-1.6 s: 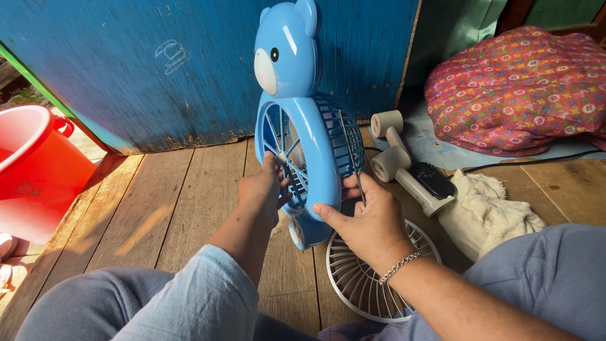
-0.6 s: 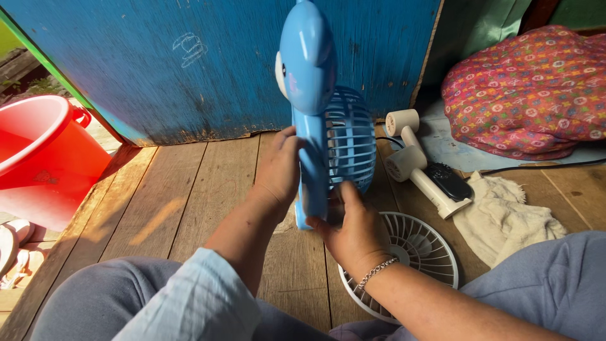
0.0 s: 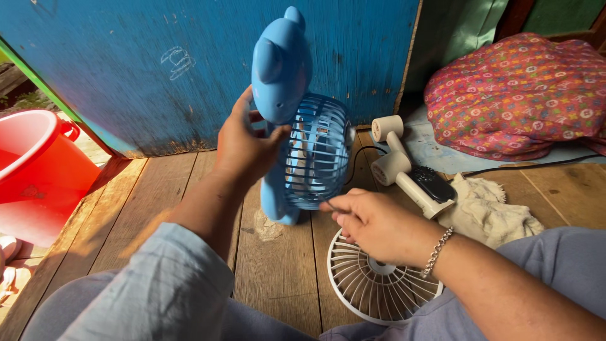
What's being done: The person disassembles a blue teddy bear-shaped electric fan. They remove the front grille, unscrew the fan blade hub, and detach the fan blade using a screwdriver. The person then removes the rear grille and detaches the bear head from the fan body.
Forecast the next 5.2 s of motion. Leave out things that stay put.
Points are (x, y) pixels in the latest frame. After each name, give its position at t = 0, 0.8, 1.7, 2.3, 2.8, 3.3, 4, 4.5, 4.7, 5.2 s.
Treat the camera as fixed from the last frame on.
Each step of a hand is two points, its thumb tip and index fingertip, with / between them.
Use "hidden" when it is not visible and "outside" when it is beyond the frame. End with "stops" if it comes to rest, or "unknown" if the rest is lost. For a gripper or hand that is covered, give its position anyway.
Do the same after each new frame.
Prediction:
blue teddy bear fan: (301, 128) (307, 127) (311, 126) (305, 122) (271, 142) (315, 160) (312, 169) (318, 163) stops
yellow and black screwdriver: (336, 209) (338, 176) (313, 156) (333, 175) (324, 180) (360, 187) (374, 227) (377, 224) (378, 225) (393, 231)
left hand: (288, 132)/(257, 91) (282, 157)/(275, 125) (283, 148)/(277, 120) (291, 44)/(258, 54) (183, 105)/(198, 118) (246, 182)/(254, 183) (205, 177)/(236, 184) (208, 174)/(237, 179) (208, 174)/(236, 178) (212, 167)/(236, 176)
right hand: (335, 220)/(319, 208) (347, 185)/(333, 172) (339, 176)/(324, 162) (342, 184)/(329, 170) (342, 188)/(330, 176) (373, 194)/(368, 191) (386, 229)/(381, 229) (386, 228)/(382, 225) (385, 227)/(382, 226) (407, 234)/(406, 234)

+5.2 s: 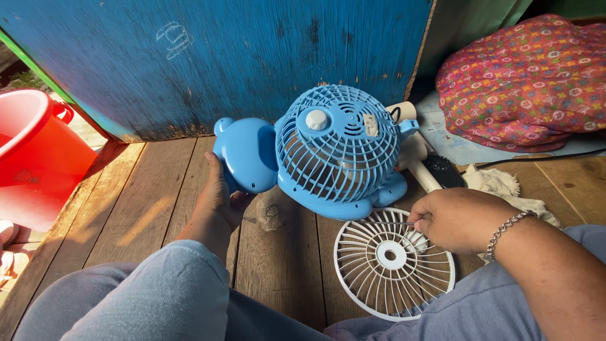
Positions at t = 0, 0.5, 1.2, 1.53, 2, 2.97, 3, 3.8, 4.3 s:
blue teddy bear fan: (322, 152) (298, 150) (282, 157) (278, 158) (288, 164) (291, 162) (292, 161) (293, 151) (296, 152)
yellow and black screwdriver: (400, 224) (435, 194) (410, 203) (422, 211) (409, 231) hidden hidden (383, 229) (374, 233)
round white fan grille: (393, 260) (393, 260) (393, 260) (393, 260) (398, 260) (425, 195) (425, 197) (428, 234) (428, 234)
left hand: (206, 154)/(233, 163) (184, 157)/(211, 160) (157, 148)/(186, 160) (166, 155)/(194, 161) (237, 155)/(261, 176) (240, 174)/(263, 189) (240, 172)/(262, 187) (238, 156)/(255, 180) (241, 155)/(263, 173)
right hand: (416, 228)/(413, 226) (449, 199)/(442, 198) (430, 206)/(420, 204) (423, 238)/(440, 228) (416, 272)/(433, 245) (463, 162)/(479, 180) (464, 168)/(473, 190) (401, 235)/(383, 232) (394, 233)/(378, 233)

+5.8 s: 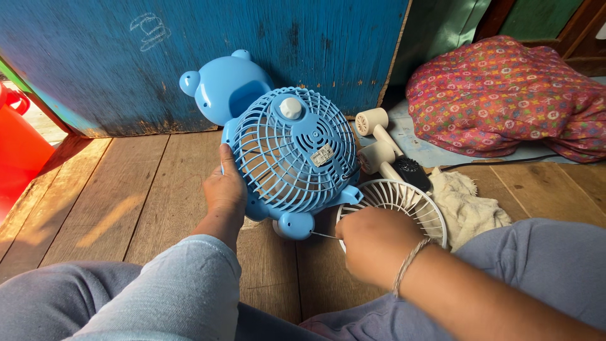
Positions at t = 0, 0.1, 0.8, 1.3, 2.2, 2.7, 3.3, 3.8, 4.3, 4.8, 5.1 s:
blue teddy bear fan: (281, 144) (283, 143) (287, 143) (296, 139) (301, 133) (299, 134) (298, 129) (306, 131) (300, 129) stops
yellow and black screwdriver: (329, 237) (335, 236) (372, 247) (329, 240) (335, 247) (330, 242) (366, 264) (360, 262) (359, 256) (334, 237) (344, 244)
left hand: (226, 145)/(243, 165) (227, 145)/(243, 163) (231, 143)/(249, 162) (243, 137)/(261, 160) (255, 132)/(263, 161) (251, 129)/(265, 161) (247, 138)/(252, 147) (274, 180)/(289, 194) (309, 219)/(298, 201) stops
right hand: (350, 243)/(341, 240) (350, 241)/(342, 242) (359, 238)/(356, 244) (356, 257)/(348, 249) (342, 249)/(340, 250) (350, 255)/(339, 247) (355, 262)/(345, 257) (352, 257)/(340, 250) (355, 249)/(345, 246) (361, 256)/(352, 250) (366, 259)/(346, 256)

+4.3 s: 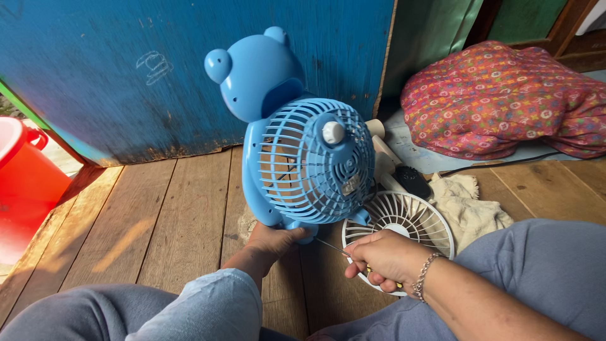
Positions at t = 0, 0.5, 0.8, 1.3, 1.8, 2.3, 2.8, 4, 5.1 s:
blue teddy bear fan: (297, 145) (299, 147) (296, 147) (296, 146) (297, 145) (303, 141) (312, 139) (308, 138) (307, 138)
yellow and black screwdriver: (363, 265) (336, 247) (347, 254) (342, 250) (366, 256) (340, 256) (338, 257) (336, 249) (330, 242)
left hand: (311, 231)/(301, 214) (310, 232)/(300, 212) (310, 230)/(300, 212) (306, 229)/(293, 210) (304, 226)/(290, 209) (303, 222)/(290, 208) (300, 219)/(289, 198) (300, 218)/(289, 203) (300, 217)/(290, 206)
right hand: (358, 258)/(348, 256) (363, 264)/(355, 259) (368, 267)/(349, 265) (359, 253)/(347, 244) (354, 246)/(354, 254) (349, 255)/(344, 268) (345, 266)/(351, 269) (352, 264)/(329, 250) (352, 243)/(355, 248)

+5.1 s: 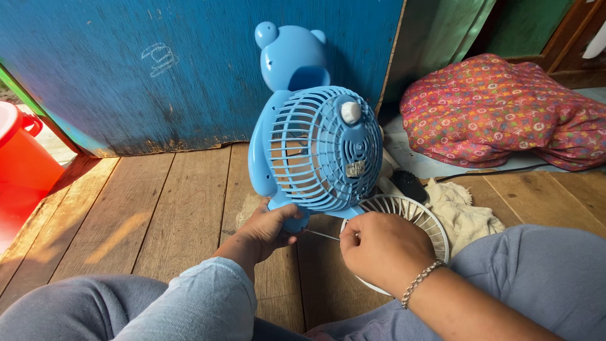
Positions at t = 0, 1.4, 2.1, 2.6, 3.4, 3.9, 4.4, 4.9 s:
blue teddy bear fan: (311, 135) (311, 141) (300, 159) (295, 176) (298, 191) stops
yellow and black screwdriver: (331, 238) (344, 216) (336, 206) (349, 174) (358, 182) (356, 196) (360, 205) (352, 196)
left hand: (301, 213)/(291, 203) (292, 205)/(297, 207) (289, 214)/(296, 217) (292, 218)/(302, 229) (318, 256)/(309, 279) (321, 257)/(307, 281) (322, 256)/(308, 279) (322, 256)/(308, 276)
right hand: (353, 239)/(355, 245) (349, 192)/(366, 200) (332, 208)/(338, 193) (357, 174)/(364, 151) (363, 185)/(367, 157) (364, 204)/(367, 172) (362, 214)/(371, 189) (352, 202)/(363, 181)

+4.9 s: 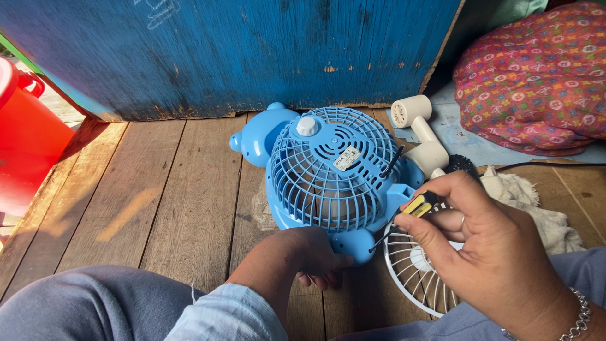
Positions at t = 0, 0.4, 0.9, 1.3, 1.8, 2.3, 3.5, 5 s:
yellow and black screwdriver: (407, 213) (407, 214) (425, 206) (437, 202) (428, 202) (411, 206) (408, 202) (405, 208)
left hand: (352, 262)/(333, 281) (352, 261)/(334, 279) (355, 259)/(335, 273) (354, 259)/(334, 274) (354, 259)/(336, 274) (352, 258)/(335, 271) (388, 246)/(375, 243) (389, 248)/(371, 246)
right hand: (407, 222)/(425, 194) (417, 227)/(407, 195) (436, 211)/(440, 182) (446, 201)/(456, 168) (436, 202)/(444, 174) (420, 215)/(421, 182) (403, 214)/(404, 186) (403, 210)/(397, 187)

